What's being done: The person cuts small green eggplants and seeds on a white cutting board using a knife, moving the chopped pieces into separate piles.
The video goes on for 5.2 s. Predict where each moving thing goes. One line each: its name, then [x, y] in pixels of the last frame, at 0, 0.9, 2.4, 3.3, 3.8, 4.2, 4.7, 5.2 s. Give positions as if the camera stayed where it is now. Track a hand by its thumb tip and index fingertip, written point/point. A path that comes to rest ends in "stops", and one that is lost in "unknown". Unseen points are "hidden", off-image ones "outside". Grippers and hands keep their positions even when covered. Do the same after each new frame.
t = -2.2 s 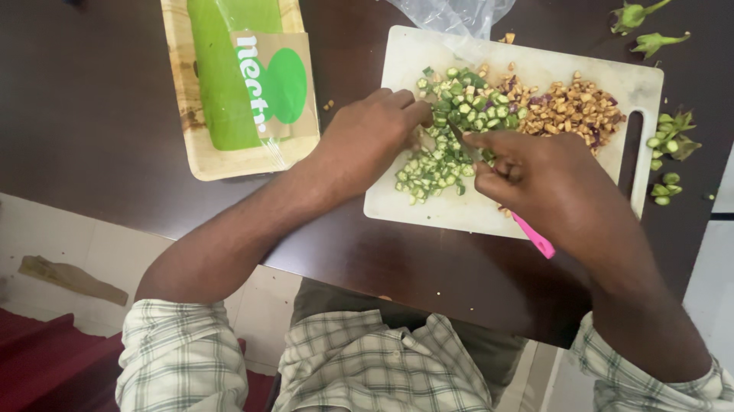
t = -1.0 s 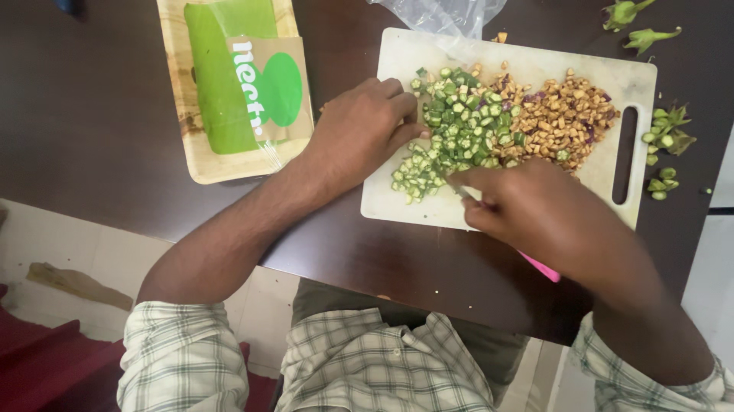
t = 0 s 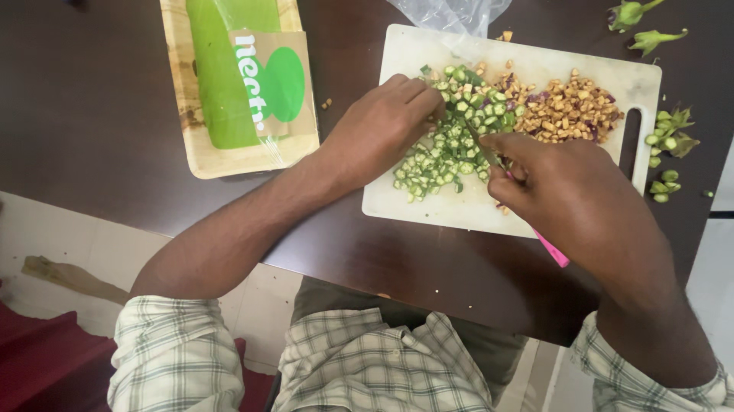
pink-handled knife: [508, 192] [488, 196] [461, 186] [466, 183] [451, 171] [476, 191] [489, 181] [462, 171]
left hand: [431, 129]/[431, 115] [399, 117]/[410, 110] [406, 113]/[413, 90] [408, 128]/[407, 117] [406, 128]/[411, 119] [399, 121]/[409, 117] [401, 117]/[402, 116] [397, 127]/[399, 126]
right hand: [490, 176]/[487, 144] [469, 184]/[460, 150] [446, 196]/[437, 152] [451, 193]/[440, 148] [445, 180]/[428, 141] [463, 203]/[450, 162] [467, 191]/[452, 141] [447, 173]/[433, 136]

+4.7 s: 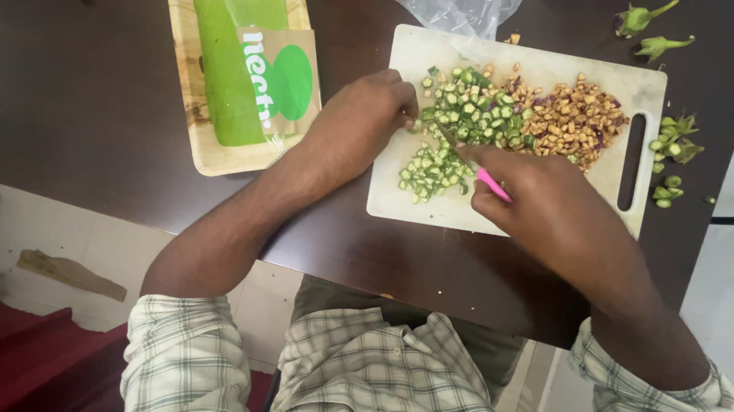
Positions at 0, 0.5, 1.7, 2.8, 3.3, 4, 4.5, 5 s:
pink-handled knife: [492, 184] [465, 174] [540, 152] [526, 157] [540, 152] [513, 161] [497, 170] [474, 180]
left hand: [405, 120]/[406, 118] [400, 129]/[403, 128] [434, 152]/[432, 145] [449, 156]/[468, 129] [450, 133]/[467, 120] [417, 118]/[424, 107] [412, 106]/[419, 98] [405, 123]/[402, 118]
right hand: [469, 194]/[456, 144] [450, 176]/[437, 138] [523, 159]/[512, 110] [507, 165]/[500, 121] [524, 164]/[515, 112] [497, 168]/[484, 124] [481, 173]/[469, 135] [460, 186]/[448, 151]

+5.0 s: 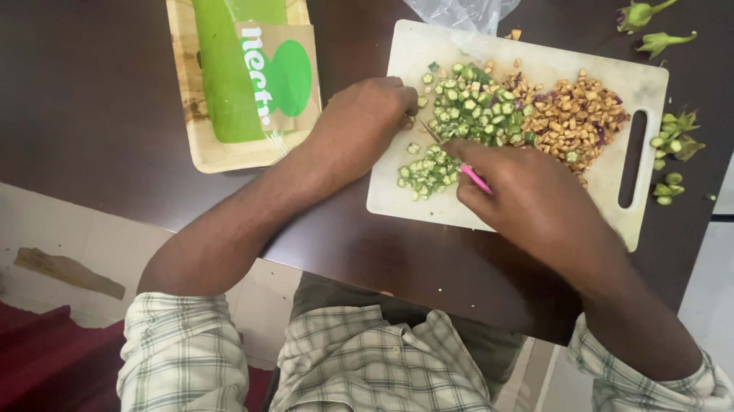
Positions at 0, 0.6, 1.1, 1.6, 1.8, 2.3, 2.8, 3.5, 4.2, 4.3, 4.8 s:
pink-handled knife: [475, 179] [459, 178] [450, 172] [491, 176] [492, 173] [499, 168] [505, 164] [463, 168] [488, 176] [496, 169] [508, 159]
left hand: [405, 121]/[402, 115] [408, 123]/[397, 119] [403, 122]/[393, 120] [386, 112]/[393, 108] [389, 116]/[411, 102] [418, 133]/[451, 129] [416, 116]/[433, 99] [415, 117]/[412, 115] [405, 112]/[412, 107] [409, 110]/[413, 100] [410, 143]/[432, 146]
right hand: [461, 184]/[449, 149] [446, 180]/[434, 146] [441, 180]/[430, 142] [474, 181]/[465, 138] [475, 176]/[468, 134] [481, 174]/[473, 128] [487, 168]/[481, 122] [447, 174]/[450, 152] [475, 182]/[468, 150] [477, 176]/[473, 132] [490, 164]/[487, 121]

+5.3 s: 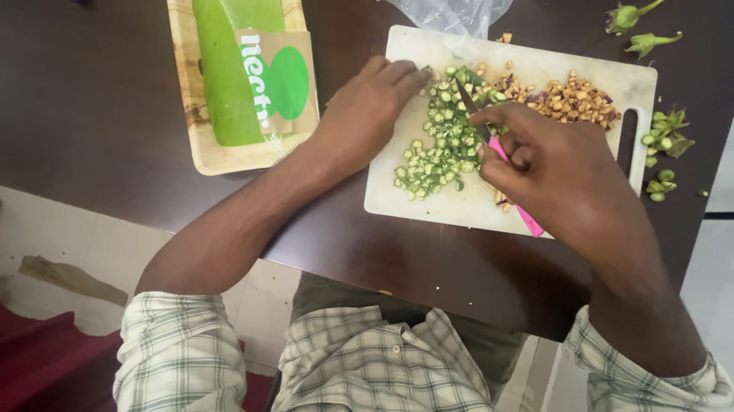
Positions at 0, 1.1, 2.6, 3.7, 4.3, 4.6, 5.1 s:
pink-handled knife: [500, 153] [454, 164] [491, 155] [478, 162] [481, 158] stops
left hand: [400, 103]/[421, 78] [402, 112]/[396, 108] [407, 104]/[422, 63] [422, 131]/[420, 80] [394, 101]/[422, 67] [403, 114]/[443, 76] [399, 107]/[440, 54]
right hand: [484, 158]/[481, 121] [442, 170]/[441, 141] [482, 162]/[474, 121] [464, 165]/[458, 128] [467, 161]/[459, 122] [477, 154]/[469, 118] [466, 158]/[459, 120]

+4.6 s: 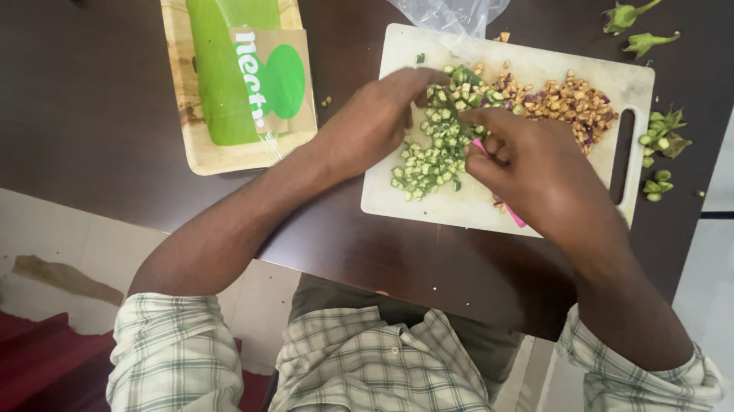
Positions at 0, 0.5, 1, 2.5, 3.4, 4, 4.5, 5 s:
pink-handled knife: [482, 152] [478, 155] [452, 156] [450, 166] [496, 128] [487, 137] [487, 139] [475, 161]
left hand: [400, 113]/[440, 76] [396, 107]/[437, 54] [403, 103]/[425, 72] [396, 110]/[411, 93] [411, 87]/[431, 55] [404, 86]/[416, 64] [396, 81]/[406, 62] [402, 103]/[419, 94]
right hand: [473, 153]/[465, 117] [463, 157]/[456, 119] [440, 157]/[433, 120] [448, 169]/[434, 142] [484, 125]/[481, 95] [480, 135]/[482, 108] [479, 143]/[485, 112] [464, 158]/[462, 125]

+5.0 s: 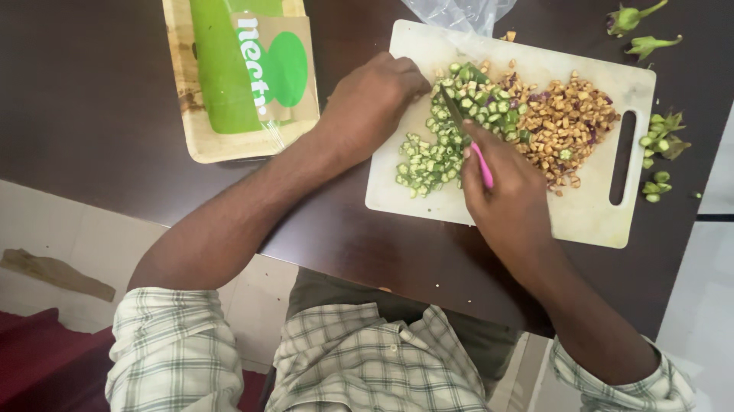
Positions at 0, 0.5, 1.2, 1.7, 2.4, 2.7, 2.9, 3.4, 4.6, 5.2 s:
pink-handled knife: [479, 160] [471, 160] [453, 155] [468, 163] [464, 169] [490, 155] [486, 151] [471, 162] [502, 168] [501, 174]
left hand: [406, 99]/[423, 90] [414, 101]/[412, 94] [415, 103]/[414, 89] [411, 104]/[417, 96] [406, 103]/[414, 96] [403, 100]/[417, 100] [405, 100]/[416, 96] [418, 116]/[412, 111] [440, 127]/[443, 106] [432, 135]/[439, 121]
right hand: [469, 156]/[468, 123] [461, 156]/[460, 130] [448, 157]/[444, 131] [460, 161]/[454, 136] [459, 175]/[451, 147] [480, 154]/[476, 127] [478, 153]/[473, 126] [461, 162]/[454, 139] [487, 167]/[478, 143] [483, 173]/[479, 150]

